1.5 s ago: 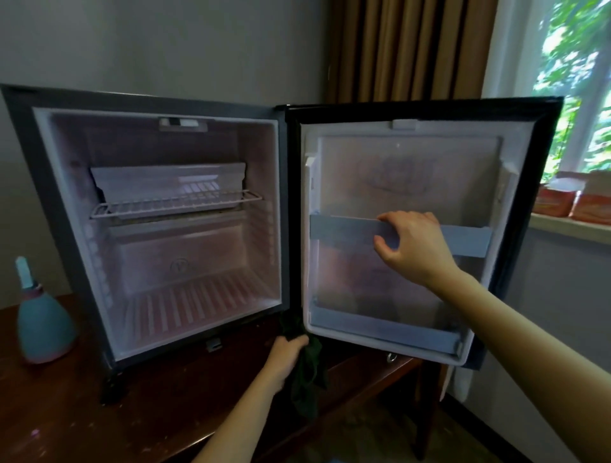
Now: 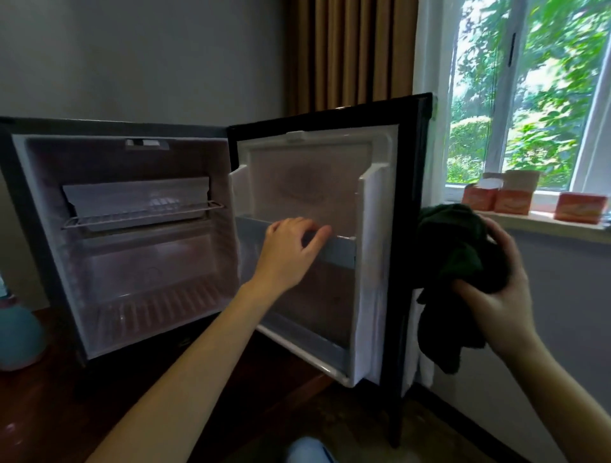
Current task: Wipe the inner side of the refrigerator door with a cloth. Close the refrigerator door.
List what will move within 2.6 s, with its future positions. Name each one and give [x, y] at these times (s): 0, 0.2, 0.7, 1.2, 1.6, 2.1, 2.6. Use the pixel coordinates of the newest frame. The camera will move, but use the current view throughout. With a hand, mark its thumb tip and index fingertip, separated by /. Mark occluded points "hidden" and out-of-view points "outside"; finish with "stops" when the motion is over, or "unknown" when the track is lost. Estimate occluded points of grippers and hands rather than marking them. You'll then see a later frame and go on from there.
mini refrigerator door: [320, 243] [314, 250] [212, 270] [159, 250] [152, 243] [162, 222] [151, 156]
dark green cloth: [453, 272] [428, 291] [323, 276] [287, 300] [298, 318] [230, 216] hidden
left hand: [329, 224]/[318, 242] [288, 225]/[286, 238] [153, 195]/[149, 175] [10, 210]/[52, 213] outside/[14, 218] outside/[3, 203] outside
right hand: [445, 277]/[475, 219] [424, 296]/[446, 241] [313, 277]/[326, 230] [286, 296]/[276, 268] [274, 312]/[282, 279] [163, 220]/[154, 223] [45, 103]/[36, 94]

